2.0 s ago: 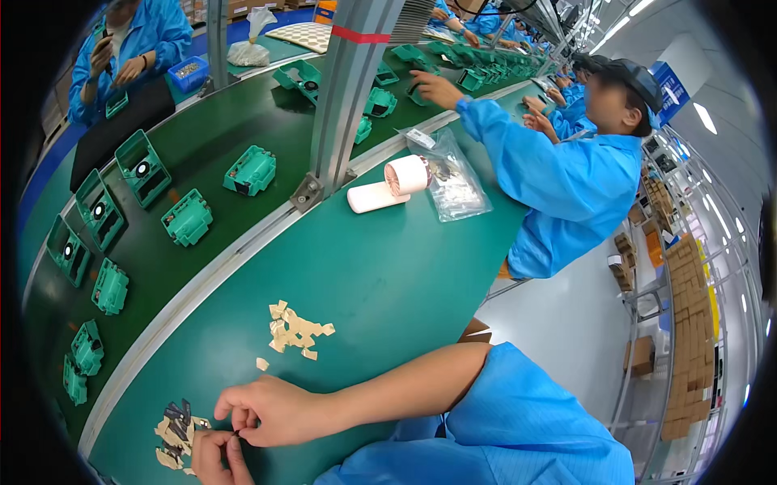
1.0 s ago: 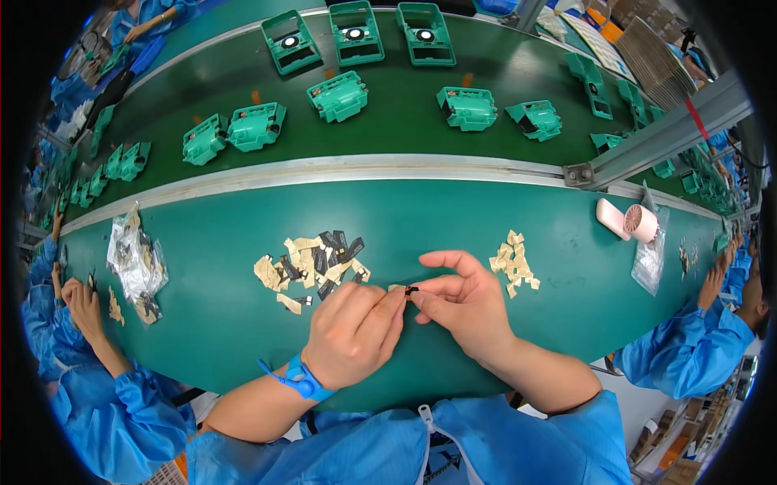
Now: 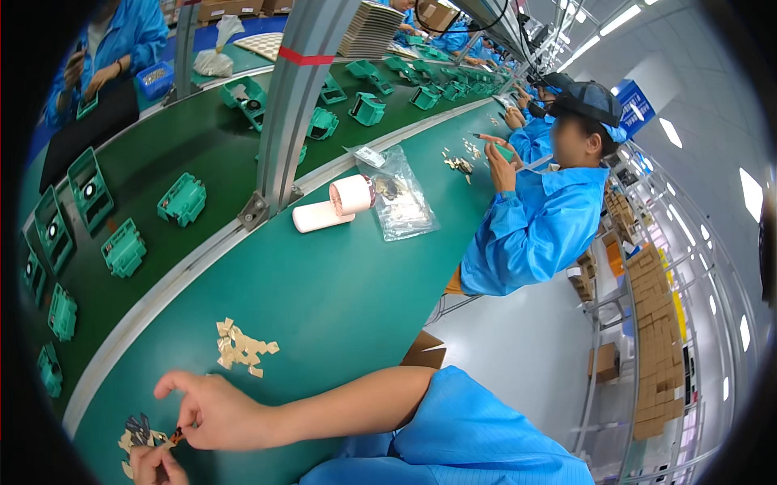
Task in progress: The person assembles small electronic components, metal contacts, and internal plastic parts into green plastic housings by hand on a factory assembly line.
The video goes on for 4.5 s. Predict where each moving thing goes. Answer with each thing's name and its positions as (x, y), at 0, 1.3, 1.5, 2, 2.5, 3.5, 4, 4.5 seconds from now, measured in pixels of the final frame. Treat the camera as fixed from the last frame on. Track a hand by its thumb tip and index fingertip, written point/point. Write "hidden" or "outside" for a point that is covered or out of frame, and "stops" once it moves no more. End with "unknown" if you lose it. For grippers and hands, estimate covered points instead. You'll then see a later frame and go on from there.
black flexible adhesive strip: (176, 436) hidden hidden hidden (208, 365) (182, 347) (190, 354) (203, 353)
left hand: (161, 448)/(160, 445) (244, 346)/(226, 326) (216, 371)/(220, 365) (200, 351)/(221, 369) (192, 361)/(210, 372) (172, 355)/(182, 357) (192, 363)/(189, 359) (210, 368)/(201, 358)
right hand: (188, 430)/(162, 392) (271, 252)/(268, 232) (254, 281)/(249, 259) (237, 341)/(224, 339) (225, 355)/(213, 360) (196, 346)/(199, 314) (204, 348)/(204, 330) (212, 343)/(213, 328)

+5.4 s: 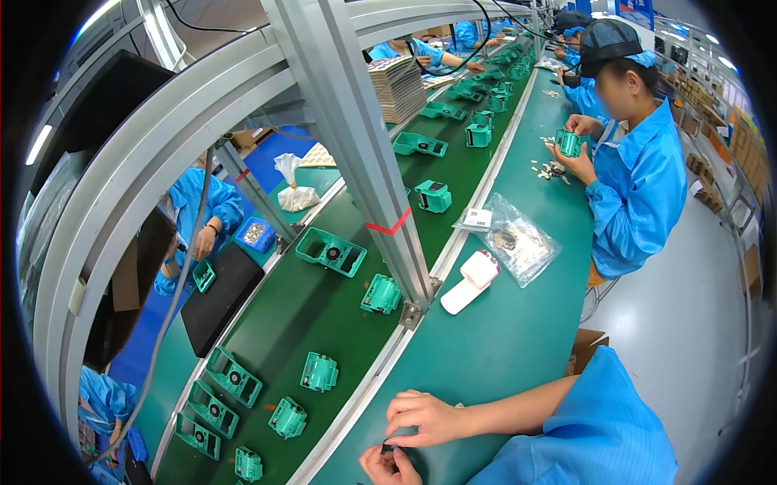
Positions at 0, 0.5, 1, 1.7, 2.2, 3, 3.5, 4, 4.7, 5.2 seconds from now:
black flexible adhesive strip: (387, 447) (387, 440) (388, 445) hidden hidden (431, 377) (461, 430) (465, 431) (466, 459) (469, 455)
green plastic housing: (478, 135) (478, 135) (478, 135) (473, 138) (480, 145) (402, 464) (409, 470) (418, 469) (428, 464) (428, 463)
left hand: (395, 451)/(380, 444) (395, 448)/(381, 441) (394, 448)/(383, 442) (462, 423)/(461, 417) (476, 441)/(478, 434) (436, 477)/(437, 463) (441, 479)/(384, 464) (444, 484)/(407, 451) (465, 465)/(420, 453) (466, 469)/(430, 457)
right hand: (393, 444)/(390, 431) (388, 435)/(385, 423) (394, 445)/(398, 439) (472, 156)/(479, 115) (485, 148)/(500, 109) (447, 438)/(428, 380) (466, 429)/(461, 425) (465, 428)/(466, 425) (472, 459)/(474, 452) (469, 455)/(472, 449)

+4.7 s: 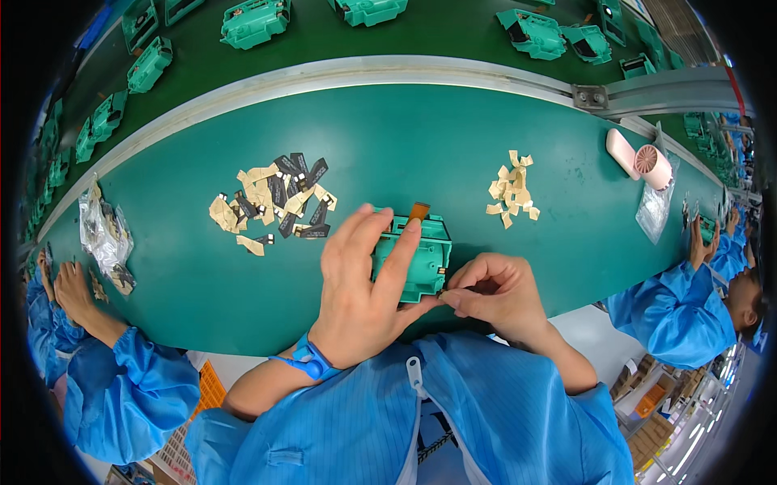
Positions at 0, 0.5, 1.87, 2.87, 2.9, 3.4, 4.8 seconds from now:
black flexible adhesive strip: (442, 292) (450, 290) (464, 285) (438, 277) (440, 276) (411, 279) (397, 274)
green plastic housing: (413, 256) (412, 249) (402, 250) (426, 238) (425, 236) (427, 238) (417, 237)
left hand: (423, 292)/(418, 227) (422, 301)/(425, 250) (419, 302)/(405, 283) (402, 301)/(417, 291) (400, 300)/(416, 290) (388, 293)/(401, 290) (383, 296)/(393, 291)
right hand: (448, 300)/(459, 294) (449, 291)/(461, 289) (441, 289)/(460, 287) (432, 286)/(456, 266) (432, 285)/(457, 264) (432, 269)/(444, 273) (420, 260)/(436, 246)

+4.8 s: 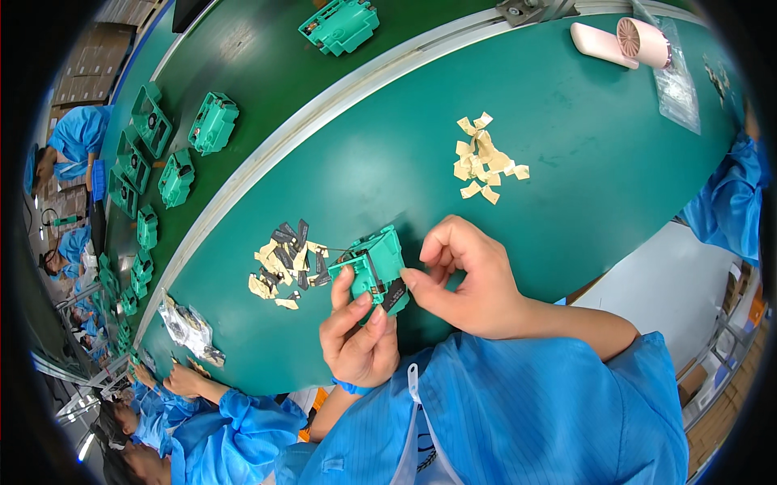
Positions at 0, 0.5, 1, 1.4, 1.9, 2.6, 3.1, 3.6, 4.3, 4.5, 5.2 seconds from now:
black flexible adhesive strip: (393, 295) (402, 292) (404, 295) (400, 298) (378, 284) hidden hidden hidden hidden hidden hidden
green plastic housing: (371, 269) (370, 271) (368, 270) (367, 269) (347, 271) (217, 122) stops
left hand: (394, 316)/(390, 313) (397, 313)/(398, 314) (403, 310)/(400, 311) (393, 312)/(394, 311) (368, 301)/(360, 303) (292, 196)/(277, 186) (298, 233)/(292, 227) (316, 245)/(309, 243) (322, 256)/(309, 253) (363, 237)/(352, 235) (361, 226)/(347, 214)
right hand: (413, 274)/(421, 257) (411, 266)/(414, 255) (404, 272)/(419, 260) (400, 288)/(416, 264) (410, 278)/(409, 260) (422, 282)/(419, 274) (350, 284)/(350, 273) unknown

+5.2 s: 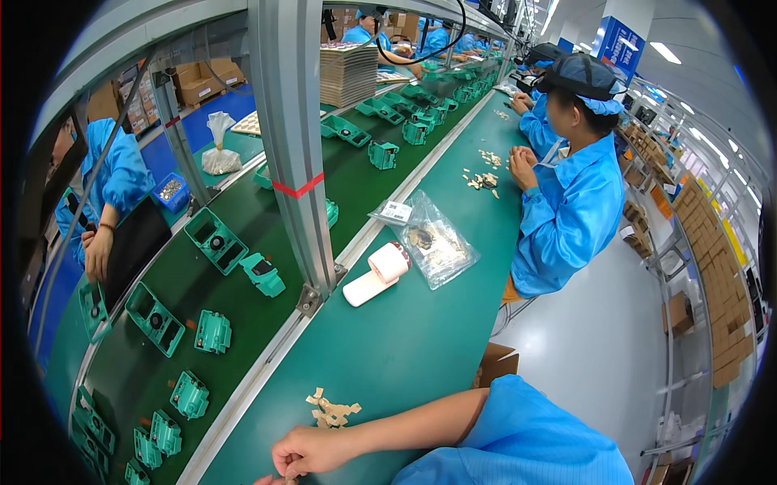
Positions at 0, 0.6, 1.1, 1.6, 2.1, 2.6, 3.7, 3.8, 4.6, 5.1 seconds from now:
left hand: (288, 483)/(275, 479) (283, 480)/(281, 474) (289, 476)/(285, 471) (286, 471)/(284, 465) (285, 467)/(281, 461) (283, 465)/(280, 459) (283, 463)/(278, 455) (278, 464)/(273, 455) (297, 462)/(285, 451) (302, 464)/(293, 454)
right hand: (290, 476)/(289, 474) (290, 482)/(291, 473) (294, 477)/(301, 468) (294, 474)/(295, 462) (292, 470)/(295, 457) (289, 465)/(288, 459) (298, 433)/(295, 424) (313, 406)/(313, 405) (316, 459)/(295, 454) (314, 463)/(316, 462)

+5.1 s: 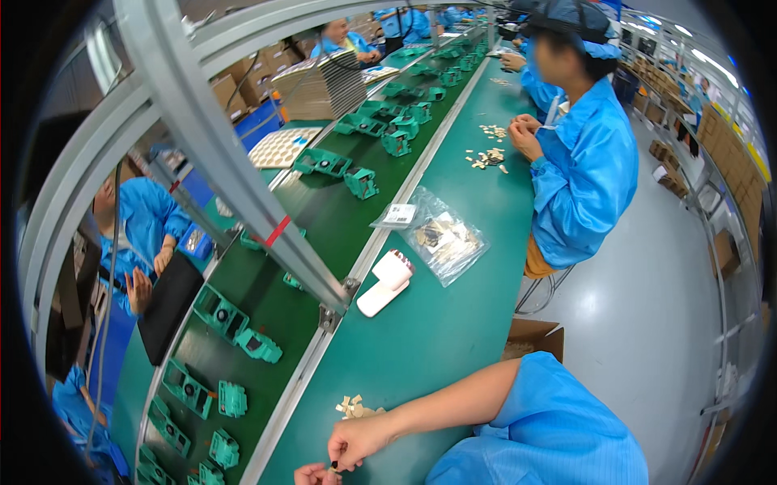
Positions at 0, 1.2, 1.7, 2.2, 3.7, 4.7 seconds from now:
black flexible adhesive strip: (335, 466) (341, 438) (327, 391) (327, 408) hidden (413, 141)
green plastic housing: (361, 182) hidden hidden hidden (375, 196) (417, 184)
left hand: (327, 471)/(320, 463) (336, 449)/(332, 447) (365, 426)/(358, 424) (346, 430)/(344, 428) (362, 445)/(358, 440) (360, 457)/(353, 452)
right hand: (339, 470)/(342, 467) (349, 441)/(345, 441) (336, 395)/(330, 392) (342, 404)/(325, 404) (362, 196)/(364, 150) (397, 214)/(418, 142)

